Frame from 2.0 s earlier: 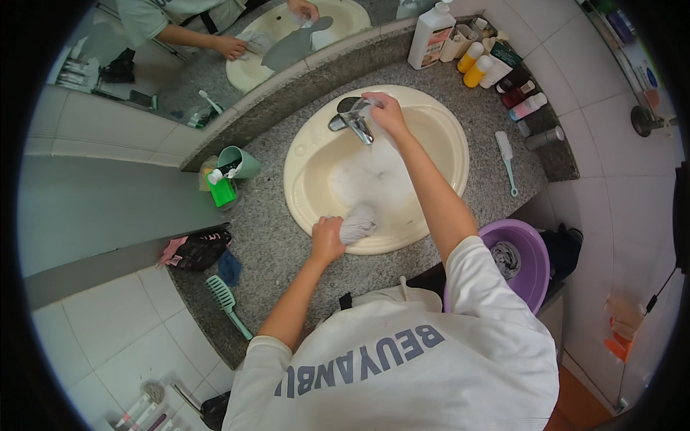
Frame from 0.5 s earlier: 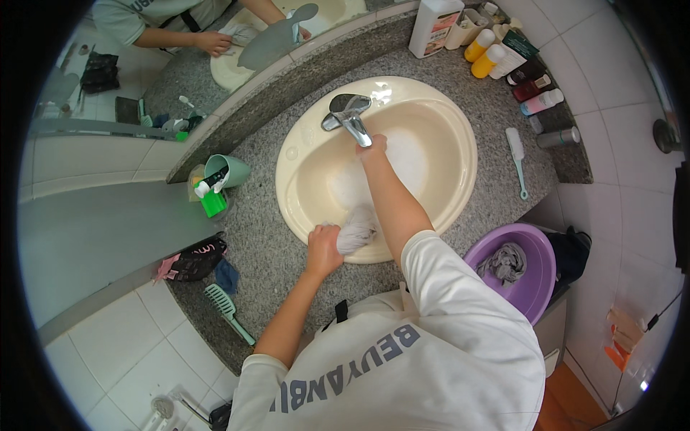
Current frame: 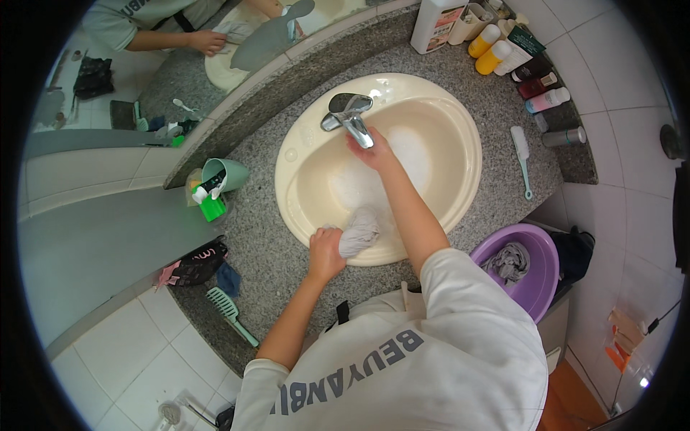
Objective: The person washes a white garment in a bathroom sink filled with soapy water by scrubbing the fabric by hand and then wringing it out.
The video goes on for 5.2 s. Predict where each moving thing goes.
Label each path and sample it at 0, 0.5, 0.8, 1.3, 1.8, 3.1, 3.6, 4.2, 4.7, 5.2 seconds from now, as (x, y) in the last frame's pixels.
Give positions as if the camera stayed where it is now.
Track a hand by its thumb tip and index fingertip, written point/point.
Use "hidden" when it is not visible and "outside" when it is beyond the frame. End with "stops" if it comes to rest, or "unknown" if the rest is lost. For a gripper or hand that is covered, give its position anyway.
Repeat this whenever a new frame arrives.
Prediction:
white garment: (359, 233) (353, 231) (331, 227) (333, 226) (322, 240) (288, 252) (258, 255) (253, 252) stops
left hand: (343, 246)/(343, 239) (330, 244)/(330, 238) (312, 244)/(308, 238) (314, 246)/(310, 238) (302, 267)/(300, 256) (286, 281)/(275, 259) (263, 285)/(245, 256) (256, 276)/(237, 250) (254, 282)/(237, 252) (254, 281)/(237, 251)
right hand: (375, 128)/(370, 128) (383, 128)/(369, 137) (384, 128)/(369, 135) (383, 129)/(368, 133) (375, 167)/(377, 167) (382, 148)/(367, 149) (358, 147)/(365, 143) (323, 234)/(331, 204) (393, 138)/(380, 142) (375, 158)/(377, 162)

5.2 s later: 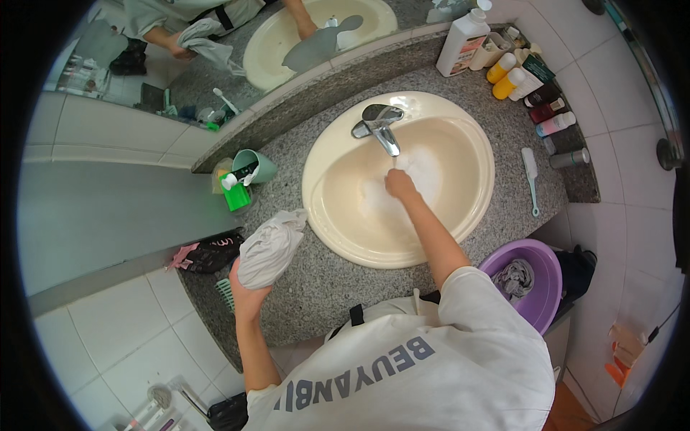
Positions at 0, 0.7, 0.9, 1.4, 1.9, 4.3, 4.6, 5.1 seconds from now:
right hand: (385, 174)/(386, 179) (305, 172)/(306, 144) (305, 223)/(300, 195) (413, 226)/(419, 230) (388, 162)/(392, 170) (331, 153)/(337, 130) (306, 209)/(302, 192) (403, 152)/(387, 150)

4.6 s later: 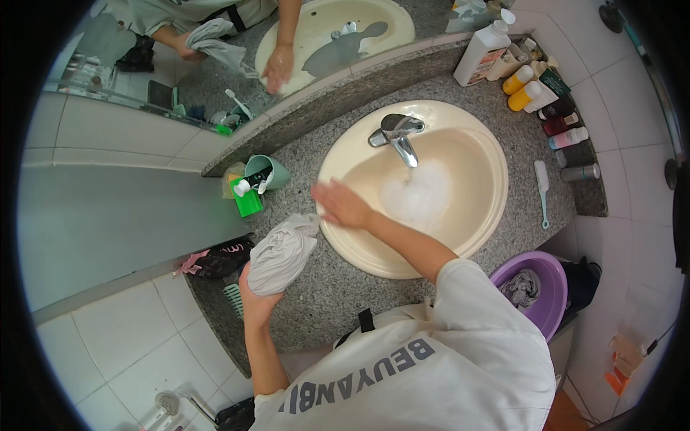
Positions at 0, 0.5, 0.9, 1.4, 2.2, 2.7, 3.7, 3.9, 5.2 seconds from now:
white garment: (282, 254) (285, 256) (283, 258) (287, 253) (291, 251) (303, 246) (302, 254) stops
left hand: (283, 285)/(266, 254) (286, 284)/(273, 253) (285, 286)/(271, 254) (288, 283)/(274, 251) (291, 282)/(277, 249) (300, 277)/(287, 245) (300, 285)/(289, 250) (298, 286)/(288, 253) (303, 287)/(293, 255)
right hand: (322, 214)/(317, 196) (420, 159)/(404, 156) (382, 179)/(380, 171) (399, 177)/(401, 166) (427, 130)/(433, 113) (419, 160)/(402, 164) (413, 159)/(399, 164) (403, 161)/(390, 166) (399, 175)/(392, 185)

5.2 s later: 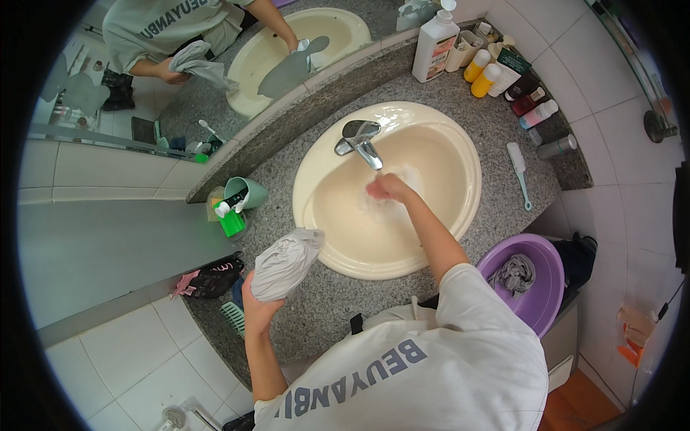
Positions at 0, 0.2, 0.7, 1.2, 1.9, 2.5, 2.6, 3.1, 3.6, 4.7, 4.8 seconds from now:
right hand: (374, 179)/(368, 190) (378, 161)/(365, 167) (372, 173)/(361, 178) (370, 176)/(362, 183) (386, 168)/(373, 174) (393, 165)/(386, 164) (387, 167)/(378, 166) (396, 170)/(396, 181) (381, 167)/(368, 178) stops

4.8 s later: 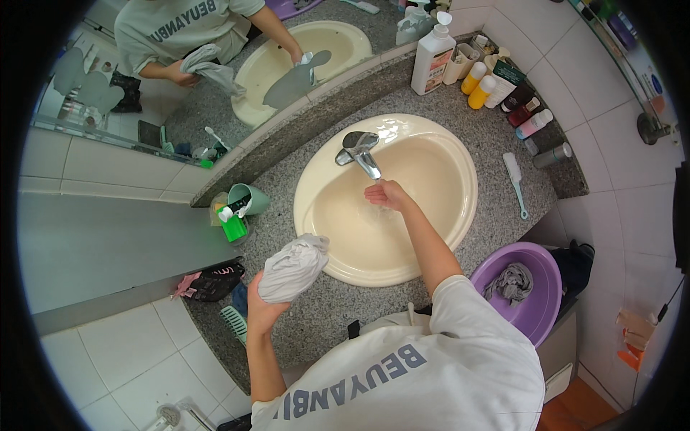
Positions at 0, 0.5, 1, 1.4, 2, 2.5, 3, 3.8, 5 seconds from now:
white garment: (292, 268) (291, 270) (291, 270) (316, 252) (380, 202) (380, 214) (386, 208) (376, 204) (384, 211)
left hand: (292, 297)/(280, 267) (291, 299)/(279, 272) (290, 299)/(280, 271) (316, 275)/(308, 250) (368, 206)/(356, 192) (372, 202)/(365, 199) (375, 207)/(367, 197) (367, 221)/(363, 211) (375, 212)/(365, 205)
right hand: (379, 177)/(368, 184) (379, 174)/(366, 180) (380, 202)/(380, 212) (372, 200)/(373, 212) (394, 188)/(399, 179) (378, 197)/(383, 193) (378, 202)/(383, 191) (394, 201)/(390, 199) (380, 200)/(385, 192)

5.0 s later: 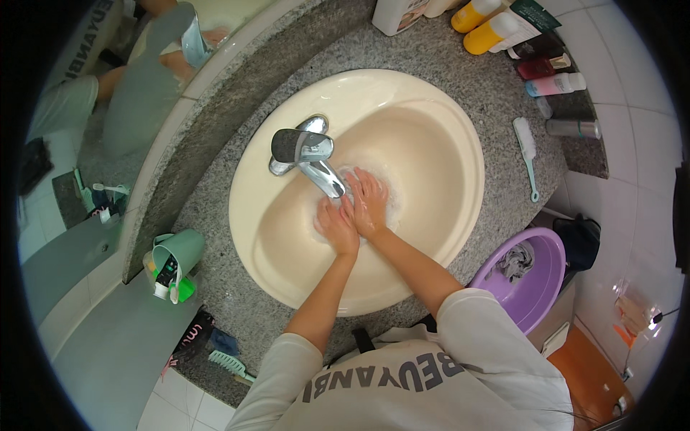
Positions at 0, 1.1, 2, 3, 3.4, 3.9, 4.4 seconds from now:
left hand: (343, 204)/(328, 197) (343, 201)/(336, 201) (330, 189)/(328, 195) (336, 199)/(328, 194) (339, 191)/(334, 187) (348, 201)/(342, 197) (313, 195)/(315, 193)
right hand: (347, 192)/(353, 179) (349, 187)/(351, 180) (348, 188)/(351, 184) (347, 193)/(350, 182) (342, 185)/(345, 179) (350, 196)/(354, 187) (371, 174)/(370, 176)

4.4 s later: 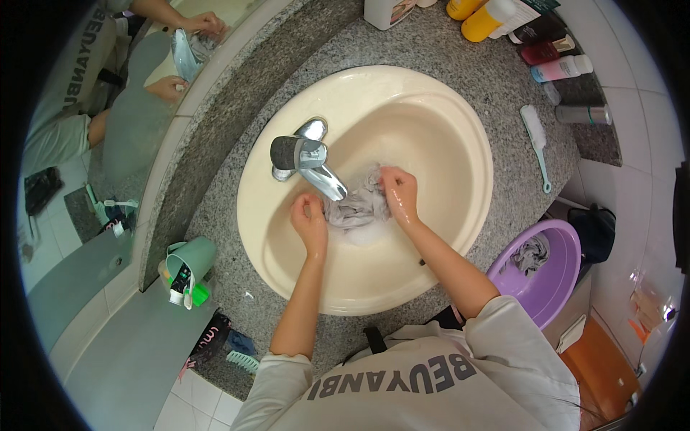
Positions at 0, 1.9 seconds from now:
left hand: (321, 197)/(322, 195) (355, 206)/(348, 199)
right hand: (377, 172)/(377, 174) (359, 195)/(364, 186)

